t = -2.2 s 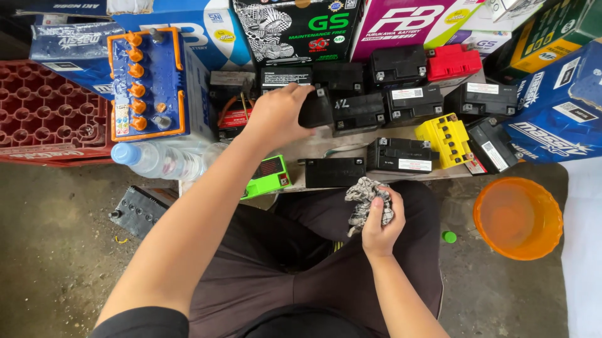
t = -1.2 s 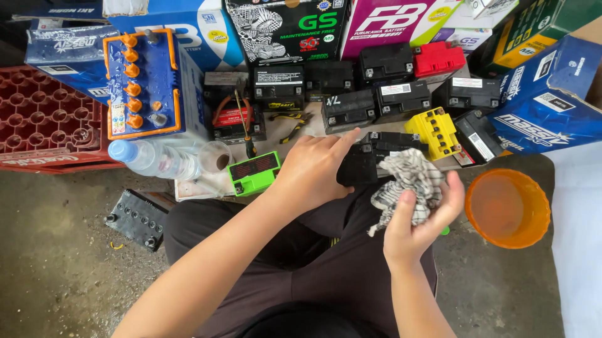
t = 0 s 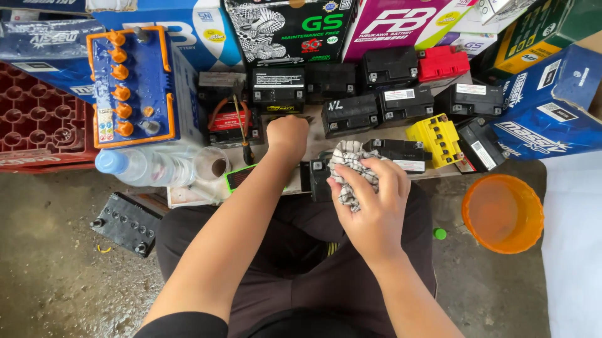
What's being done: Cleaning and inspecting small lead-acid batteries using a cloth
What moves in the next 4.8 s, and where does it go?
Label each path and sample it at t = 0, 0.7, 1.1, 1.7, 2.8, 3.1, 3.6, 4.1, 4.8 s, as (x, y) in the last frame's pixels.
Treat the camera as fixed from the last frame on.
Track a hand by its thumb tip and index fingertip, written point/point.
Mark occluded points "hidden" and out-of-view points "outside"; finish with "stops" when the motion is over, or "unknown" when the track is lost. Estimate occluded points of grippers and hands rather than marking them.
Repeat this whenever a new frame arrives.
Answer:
small black battery: (325, 177) (328, 179) (329, 179) (332, 179) (352, 170) (326, 178) (323, 177) (349, 175) (336, 179)
checkered cloth: (350, 171) (352, 171) (355, 172) (355, 170) (315, 180) (343, 178) (341, 176) (320, 183) (358, 184)
yellow and black pliers: (308, 120) (313, 124) (364, 103) (351, 109) stops
left hand: (289, 137)/(293, 141) (307, 141)/(301, 134) (353, 114)/(351, 112) (332, 227)/(326, 149) (326, 203)/(323, 156) (328, 210)/(322, 145) (329, 210)/(322, 148) (328, 205)/(323, 152) (331, 212)/(322, 147)
right hand: (329, 176)/(336, 167) (331, 179)/(338, 167) (332, 180)/(339, 170) (337, 171)/(353, 151) (301, 191)/(302, 181) (330, 180)/(336, 165) (324, 184)/(330, 173) (305, 194)/(311, 181) (354, 184)/(364, 157)

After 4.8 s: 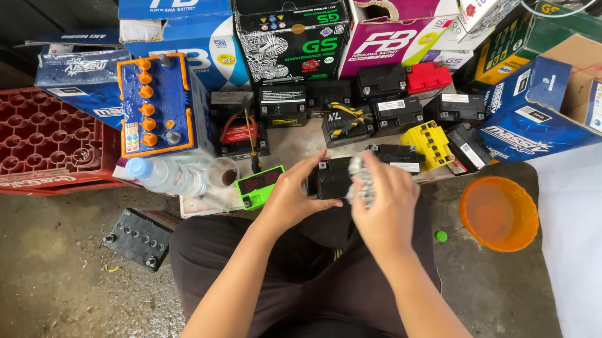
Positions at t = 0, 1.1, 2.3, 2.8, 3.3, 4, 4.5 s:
small black battery: (340, 177) (342, 177) (358, 175) (358, 174) (354, 174) (342, 177) (345, 176)
checkered cloth: (360, 180) (367, 175) (323, 188) (326, 184) (333, 185) (358, 181) (368, 179)
right hand: (357, 181)/(364, 155) (359, 175)/(362, 159) (316, 197)/(315, 181) (317, 184)/(318, 170) (323, 191)/(324, 175) (349, 181)/(352, 166) (360, 180)/(363, 166)

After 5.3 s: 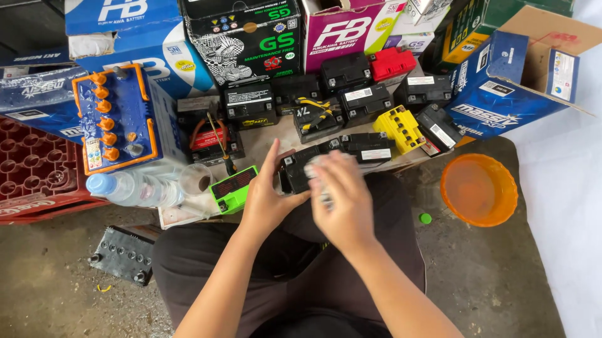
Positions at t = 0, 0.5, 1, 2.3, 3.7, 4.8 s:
small black battery: (307, 169) (318, 160) (321, 158) (308, 167) (315, 164) (315, 164)
checkered cloth: (320, 178) (295, 176) (287, 179) (323, 167) (360, 175) (370, 170)
right hand: (309, 178)/(311, 165) (287, 178)/(288, 164) (278, 182)/(277, 168) (315, 164)/(315, 150) (357, 180)/(356, 147) (367, 174)/(369, 141)

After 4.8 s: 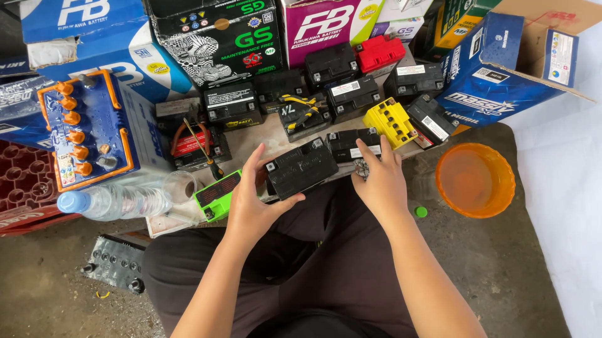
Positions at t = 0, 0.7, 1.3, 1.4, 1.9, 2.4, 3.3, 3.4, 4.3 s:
small black battery: (301, 167) (302, 166) (302, 166) (302, 166) (302, 167) (303, 168) (309, 154) (285, 175) (283, 175)
checkered cloth: (361, 169) (353, 185) (406, 185) (405, 183) (356, 180) (355, 178) (276, 162) (291, 153) (294, 156)
left hand: (304, 199)/(259, 145) (305, 199)/(259, 144) (304, 199)/(270, 149) (304, 198)/(271, 149) (304, 199)/(275, 150) (305, 200)/(276, 151) (294, 197)/(274, 159) stops
right hand: (358, 174)/(359, 139) (353, 182)/(347, 142) (366, 177)/(342, 142) (363, 180)/(341, 142) (358, 182)/(345, 142) (358, 181)/(347, 146) (265, 185)/(262, 162) (285, 166)/(283, 148) (291, 163)/(290, 155)

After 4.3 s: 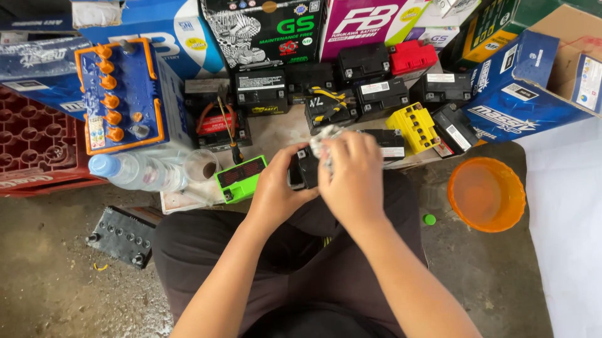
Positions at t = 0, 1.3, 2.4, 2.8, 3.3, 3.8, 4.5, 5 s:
small black battery: (311, 165) (310, 166) (305, 170) (326, 163) (346, 155) (343, 157) (325, 161) (307, 165)
checkered cloth: (326, 146) (328, 155) (315, 149) (358, 166) (380, 175) (369, 178) (381, 168) (342, 160)
left hand: (320, 193)/(304, 147) (317, 195)/(303, 146) (321, 191)/(302, 147) (326, 193)/(305, 143) (344, 182)/(323, 143) (342, 182)/(331, 137) (327, 193)/(316, 141) (312, 195)/(304, 144)
right hand: (322, 153)/(323, 145) (321, 163)/(321, 159) (310, 152)/(313, 146) (351, 169)/(354, 161) (382, 166)/(385, 157) (366, 181)/(364, 173) (398, 165)/(393, 135) (333, 170)/(337, 152)

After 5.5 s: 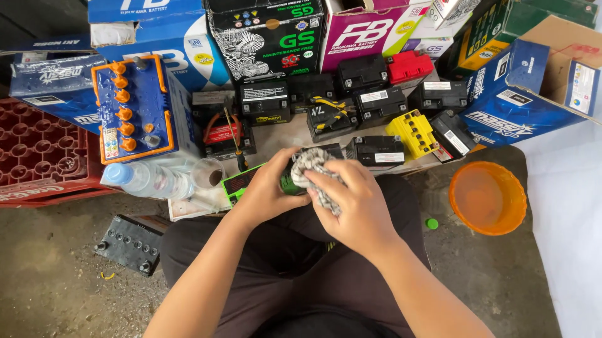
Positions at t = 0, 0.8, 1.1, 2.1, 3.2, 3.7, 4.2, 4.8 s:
small black battery: (310, 167) (307, 170) (304, 171) (314, 167) (319, 162) (312, 164) (280, 182) (297, 177)
checkered cloth: (315, 176) (333, 164) (323, 149) (356, 181) (365, 191) (367, 172) (288, 169) (313, 160)
left hand: (312, 201)/(305, 150) (318, 198)/(310, 147) (319, 198)/(309, 148) (312, 199)/(305, 150) (326, 189)/(321, 136) (321, 188)/(296, 143) (306, 197)/(285, 154) (311, 201)/(290, 156)
right hand: (312, 192)/(307, 175) (324, 178)/(326, 161) (316, 157)/(317, 144) (349, 177)/(352, 170) (371, 184)/(373, 176) (359, 178)/(380, 147) (276, 179)/(285, 170) (309, 166)/(306, 152)

